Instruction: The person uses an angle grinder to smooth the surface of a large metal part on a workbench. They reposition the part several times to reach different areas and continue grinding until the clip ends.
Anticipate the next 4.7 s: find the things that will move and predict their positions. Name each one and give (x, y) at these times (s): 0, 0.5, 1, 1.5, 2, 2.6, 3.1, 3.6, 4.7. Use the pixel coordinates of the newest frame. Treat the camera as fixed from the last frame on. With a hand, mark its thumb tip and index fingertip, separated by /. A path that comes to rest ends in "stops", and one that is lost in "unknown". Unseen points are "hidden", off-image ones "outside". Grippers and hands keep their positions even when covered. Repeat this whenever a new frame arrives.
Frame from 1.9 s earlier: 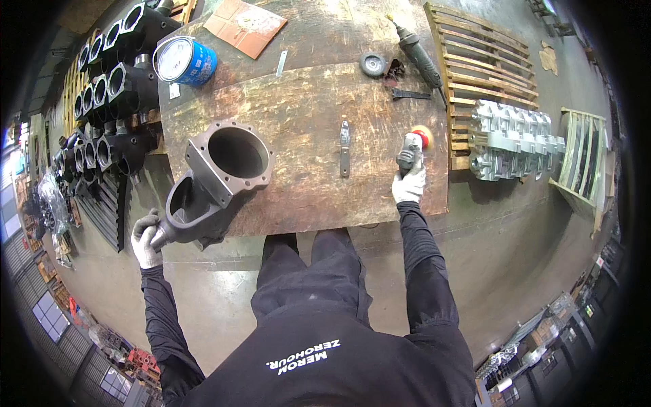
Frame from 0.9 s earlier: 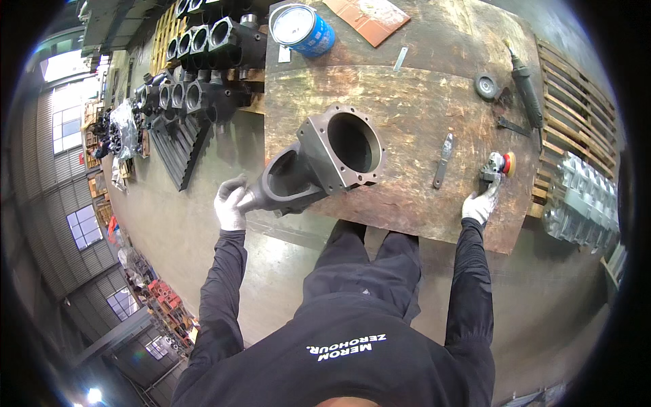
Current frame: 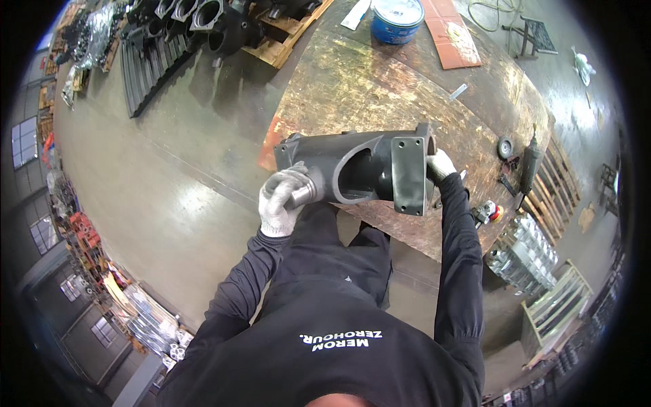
large dark metal housing: (361, 167) (349, 196) (380, 197) (383, 185) stops
angle grinder with red cup brush: (482, 215) (482, 215) (482, 215) (482, 215) (476, 217) (466, 240) (449, 302) (431, 308) (444, 283)
left hand: (288, 183)/(298, 186) (264, 177)/(262, 202) (308, 110)/(295, 127) (329, 85)/(336, 88) (271, 229)/(271, 223) (356, 276)/(355, 262) (315, 237)/(316, 228) (302, 223)/(306, 213) (314, 186)/(320, 158)
right hand: (416, 156)/(415, 154) (412, 229)/(413, 221) (402, 261)/(415, 257) (401, 228)/(434, 228) (452, 221)/(472, 231) (456, 241)/(472, 235) (432, 302)/(450, 296) (413, 313)/(433, 304) (426, 295)/(438, 281)

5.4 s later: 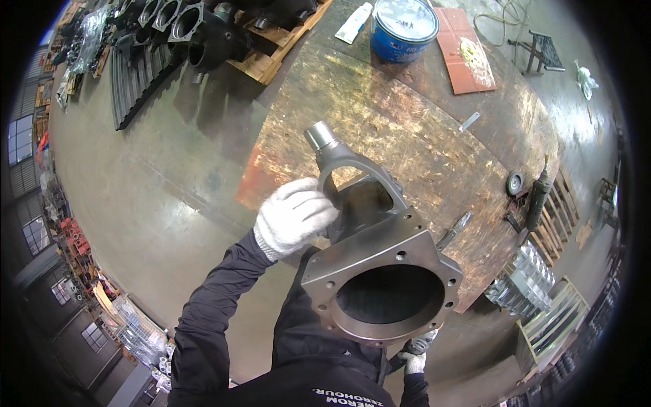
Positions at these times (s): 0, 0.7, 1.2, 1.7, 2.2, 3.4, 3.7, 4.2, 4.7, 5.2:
angle grinder with red cup brush: (415, 348) (438, 331) (460, 365) (407, 345) (400, 330) (375, 301) (393, 271) (384, 266) (398, 253) (461, 235)
left hand: (319, 229)/(332, 212) (304, 241)/(283, 225) (425, 389)/(444, 355) (405, 371)/(405, 335) (401, 359)/(403, 333) (400, 351)/(391, 310) (420, 333)/(415, 296) (428, 314)/(415, 281) (431, 302)/(428, 264) (471, 298)/(465, 261)
right hand: (399, 355)/(412, 343) (420, 338)/(437, 324) (433, 366)/(477, 337) (368, 362)/(443, 355) (365, 340)/(439, 330) (326, 325)/(412, 301) (340, 303)/(433, 267) (333, 309)/(413, 266) (348, 295)/(433, 242) (402, 278)/(499, 229)

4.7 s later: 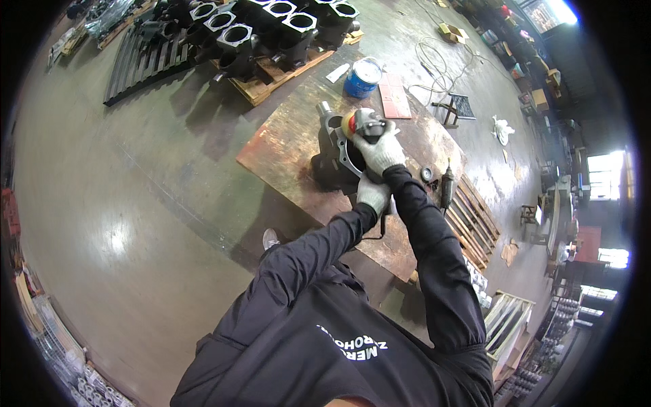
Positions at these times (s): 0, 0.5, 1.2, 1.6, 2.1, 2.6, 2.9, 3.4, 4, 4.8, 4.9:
angle grinder with red cup brush: (369, 133) (393, 131) (395, 131) (399, 134) (412, 154) (403, 182) (401, 182) (404, 181) (390, 169) (390, 179) (384, 178)
left hand: (388, 169)/(380, 162) (409, 172)/(399, 163) (414, 168)/(405, 158) (412, 173)/(403, 164) (419, 197)/(414, 192) (406, 226)/(402, 218) (401, 229)/(397, 220) (411, 227)/(403, 217) (404, 208)/(400, 198) (401, 226)/(395, 217) (399, 224)/(391, 213)
right hand: (354, 138)/(383, 124) (375, 126)/(406, 120) (381, 131)/(411, 122) (385, 133)/(414, 128) (395, 151)/(421, 149) (388, 179)/(421, 178) (387, 179)/(419, 178) (391, 184)/(422, 179) (380, 179)/(409, 159) (374, 183)/(409, 171) (369, 184)/(403, 170)

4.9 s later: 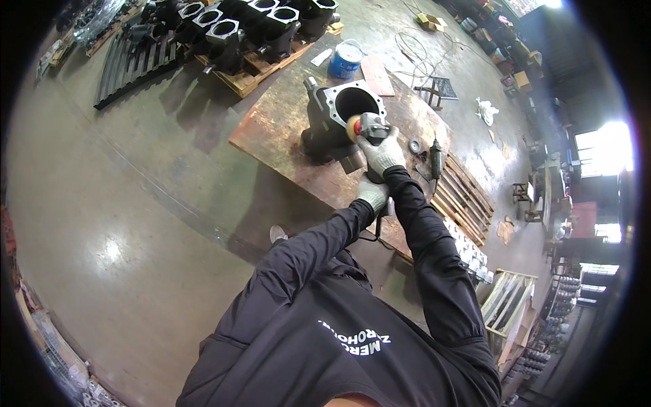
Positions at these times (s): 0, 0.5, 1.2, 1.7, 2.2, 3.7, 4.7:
angle grinder with red cup brush: (372, 135) (357, 125) (369, 94) (356, 90) (370, 90) (383, 132) (367, 125)
left hand: (392, 178)/(383, 171) (381, 165)/(369, 155) (388, 131)/(378, 126) (375, 127)/(369, 122) (390, 120)/(382, 117) (401, 174)/(387, 166) (385, 168)/(374, 160)
right hand: (359, 140)/(390, 128) (341, 131)/(370, 115) (357, 97)/(383, 87) (342, 94)/(370, 85) (359, 92)/(384, 84) (370, 135)/(399, 126) (352, 129)/(383, 115)

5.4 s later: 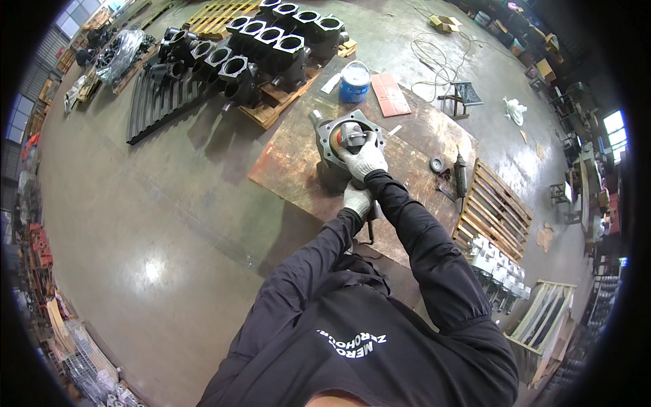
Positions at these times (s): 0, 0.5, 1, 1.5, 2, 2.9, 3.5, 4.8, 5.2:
angle grinder with red cup brush: (354, 142) (353, 141) (354, 142) (360, 143) (367, 142) (369, 144) (375, 144) (378, 141) (380, 144)
left hand: (372, 181)/(366, 176) (374, 178)/(367, 173) (377, 178)/(368, 172) (378, 177)/(369, 169) (389, 183)/(377, 173) (387, 176)/(382, 169) (400, 186)/(385, 178) (408, 184)/(393, 177) (408, 185)/(394, 178)
right hand: (339, 150)/(367, 134) (340, 147)/(367, 131) (341, 149)/(367, 132) (347, 150)/(377, 129) (351, 148)/(384, 132) (353, 148)/(383, 135) (357, 149)/(388, 132) (362, 148)/(390, 131) (365, 152)/(394, 134)

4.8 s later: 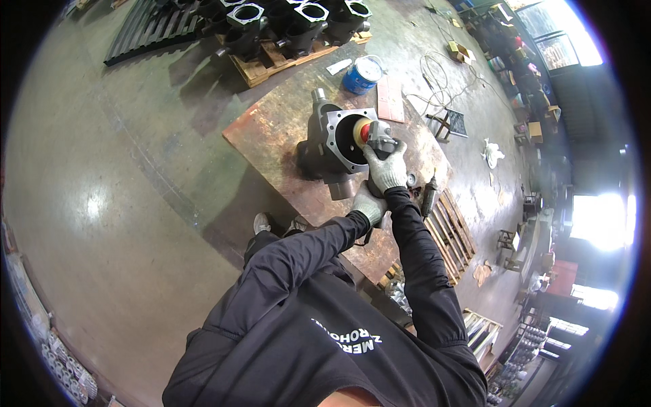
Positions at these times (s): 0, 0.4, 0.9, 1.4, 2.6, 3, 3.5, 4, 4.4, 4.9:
angle grinder with red cup brush: (379, 146) (380, 149) (375, 149) (378, 151) (365, 154) (357, 149) (349, 144) (343, 137) (345, 135) (350, 134)
left hand: (392, 195)/(378, 183) (392, 196)/(379, 184) (387, 195)/(375, 185) (392, 202)/(374, 190) (381, 202)/(366, 189) (374, 194)/(362, 182) (354, 186)/(353, 181) (335, 175)/(344, 173) (334, 176)/(341, 172) (348, 174)/(347, 168)
right hand: (366, 148)/(396, 141) (366, 153)/(398, 145) (361, 153)/(392, 143) (364, 156)/(393, 147) (350, 160)/(387, 145) (344, 155)/(374, 144) (340, 149)/(367, 142) (338, 145)/(366, 135) (339, 145)/(366, 134) (342, 139)/(367, 130)

